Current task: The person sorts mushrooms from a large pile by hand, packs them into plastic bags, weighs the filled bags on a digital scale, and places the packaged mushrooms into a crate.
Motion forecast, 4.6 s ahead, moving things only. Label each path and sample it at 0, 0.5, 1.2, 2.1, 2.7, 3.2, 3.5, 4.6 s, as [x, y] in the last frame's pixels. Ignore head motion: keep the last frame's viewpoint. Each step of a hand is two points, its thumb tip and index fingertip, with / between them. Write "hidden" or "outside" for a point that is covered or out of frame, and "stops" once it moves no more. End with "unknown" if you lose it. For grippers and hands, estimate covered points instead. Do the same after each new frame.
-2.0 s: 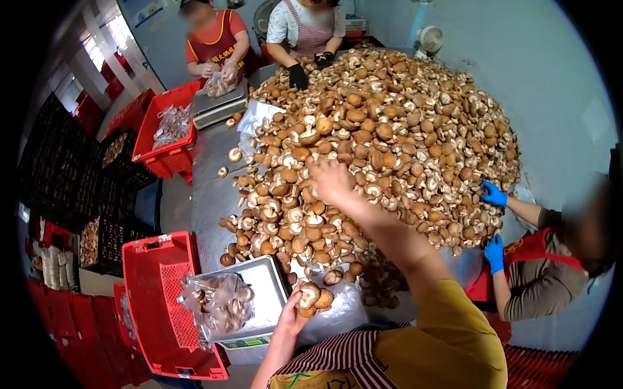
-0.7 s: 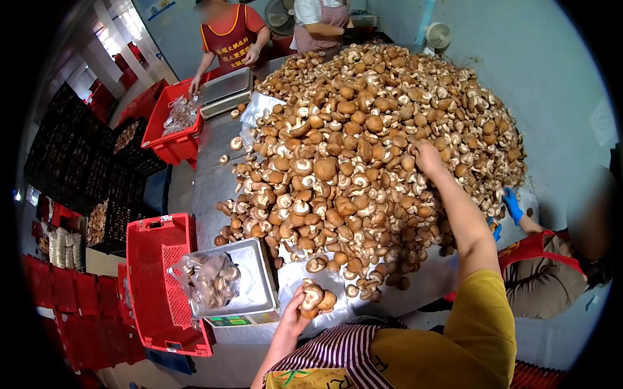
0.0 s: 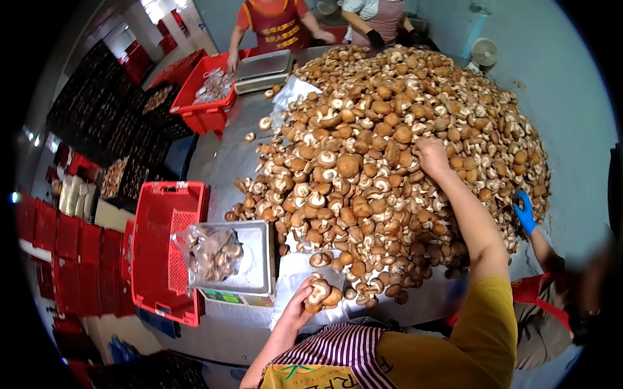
bunch of brown mushrooms: [322, 295] [323, 300] [303, 308] [284, 291] [280, 276] [287, 279] [280, 275] [291, 287]
left hand: [310, 287]/[321, 277] [314, 292]/[322, 281] [291, 302]/[301, 292] [275, 285]/[286, 275] [273, 274]/[286, 266] [279, 280]/[290, 267] [274, 274]/[286, 265] [285, 289]/[295, 275]
right hand: [422, 151]/[419, 148] [384, 160]/[373, 154] [325, 176]/[326, 169] [316, 142]/[314, 141] [297, 128]/[298, 129] [290, 142]/[293, 139] [274, 131]/[271, 128] [311, 121]/[312, 117]

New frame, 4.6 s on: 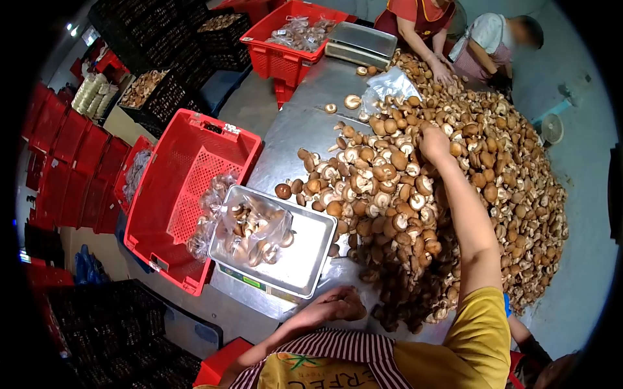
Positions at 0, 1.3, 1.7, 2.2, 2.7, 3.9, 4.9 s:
bunch of brown mushrooms: [349, 304] [337, 328] [338, 340] [344, 344] [361, 344] [388, 329] [389, 321]
left hand: [345, 307]/[354, 292] [332, 328]/[342, 312] [334, 338]/[343, 323] [340, 340]/[346, 325] [358, 341]/[362, 326] [388, 323]/[387, 311] [388, 316]/[389, 305]
right hand: [424, 137]/[425, 132] [365, 186]/[365, 181] [345, 214]/[344, 210] [424, 217]/[424, 210] [467, 219]/[469, 211] [477, 199]/[483, 185] [502, 183]/[504, 181]

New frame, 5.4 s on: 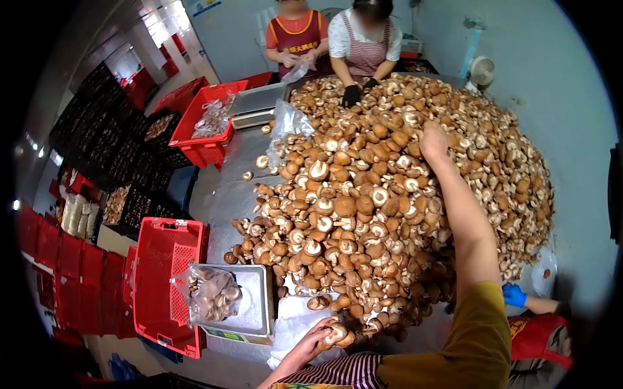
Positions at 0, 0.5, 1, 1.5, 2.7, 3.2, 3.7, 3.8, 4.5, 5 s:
bunch of brown mushrooms: [338, 335] [340, 333] [328, 332] [326, 333] [335, 337] [337, 346] [335, 363] [331, 364] [323, 355] [329, 374]
brown shiitake mushroom: hidden hidden hidden hidden hidden [427, 210] [451, 262] [453, 264] hidden hidden
left hand: [327, 330]/[334, 320] [332, 330]/[337, 320] [320, 328]/[327, 317] [318, 328]/[326, 319] [324, 334]/[331, 323] [328, 342]/[336, 330] [327, 359]/[336, 346] [323, 360]/[333, 347] [315, 344]/[330, 341] [329, 379]/[337, 364]
right hand: [421, 133]/[427, 134] [414, 133]/[420, 137] [359, 149]/[357, 145] [366, 120]/[367, 114] [409, 159]/[411, 153] [430, 224]/[425, 217] [456, 270]/[450, 258] [463, 269]/[459, 256] [415, 388]/outside [344, 384]/[341, 370]

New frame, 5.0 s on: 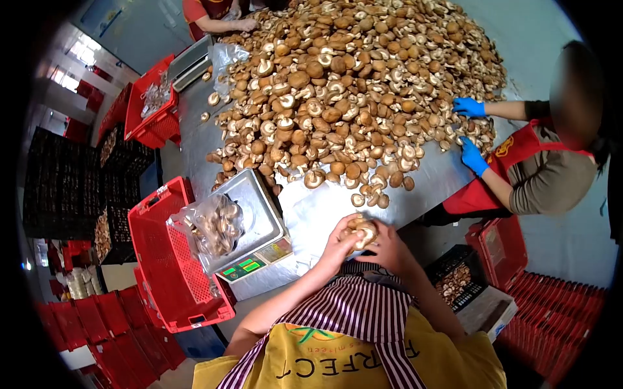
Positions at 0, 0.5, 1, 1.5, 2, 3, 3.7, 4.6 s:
bunch of brown mushrooms: [359, 233] [419, 288] [473, 311] hidden hidden hidden hidden hidden
left hand: [362, 234]/[361, 217] [420, 298]/[435, 271] [374, 278]/[380, 258] [324, 277]/[325, 275] [312, 285]/[315, 284] [356, 231]/[349, 216] [350, 229]/[352, 226] [330, 221]/[322, 206]
right hand: [380, 238]/[369, 228] [436, 276]/[426, 265] [476, 314]/[471, 310] [420, 171]/[417, 176] [412, 155]/[417, 162] [362, 198]/[365, 194] [360, 215]/[358, 219] [365, 189]/[360, 191]

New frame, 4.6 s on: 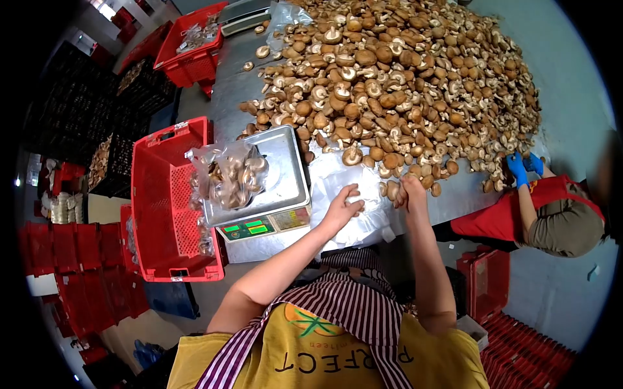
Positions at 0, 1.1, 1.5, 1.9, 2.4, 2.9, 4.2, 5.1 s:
large round shiitake mushroom: [352, 156] [356, 194] [374, 150] [363, 169] [363, 169] [370, 195] [364, 156] hidden
left hand: [362, 202]/[357, 185] [350, 191]/[351, 189] [373, 162]/[363, 147] [370, 211]/[372, 201] [344, 223]/[347, 214] [360, 207]/[361, 189] [353, 192]/[351, 168] [421, 176]/[413, 171]
right hand: [406, 181]/[399, 181] [367, 188]/[365, 194] [431, 215]/[426, 213] [394, 230]/[398, 235] [424, 186]/[419, 194] [450, 306]/[454, 303] [438, 167]/[439, 171] [430, 178]/[427, 178]

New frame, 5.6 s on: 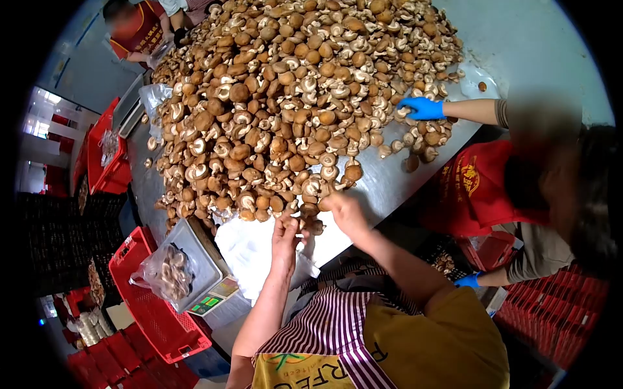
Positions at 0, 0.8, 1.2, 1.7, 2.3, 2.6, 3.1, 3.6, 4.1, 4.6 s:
small brown-capped mushroom: hidden hidden hidden hidden hidden [325, 117] [303, 261] [305, 277] [308, 267] [293, 256]
brown shiitake mushroom: hidden hidden hidden hidden hidden hidden hidden hidden [296, 140] [289, 235]
left hand: [294, 220]/[292, 212] [291, 245]/[286, 233] [295, 249]/[294, 239] [303, 256]/[304, 247] [294, 267]/[295, 260] [292, 269]/[293, 261] [293, 246]/[307, 245] [298, 262]/[306, 259] [299, 250]/[308, 244] [277, 236]/[289, 224]
right hand: [326, 201]/[329, 202] [360, 148]/[359, 140] [367, 158]/[366, 153] [353, 180]/[354, 179] [346, 164]/[348, 152] [325, 122]/[330, 107] [296, 187]/[293, 176] [295, 107]/[297, 98] [305, 149]/[296, 132] [294, 238]/[285, 230]

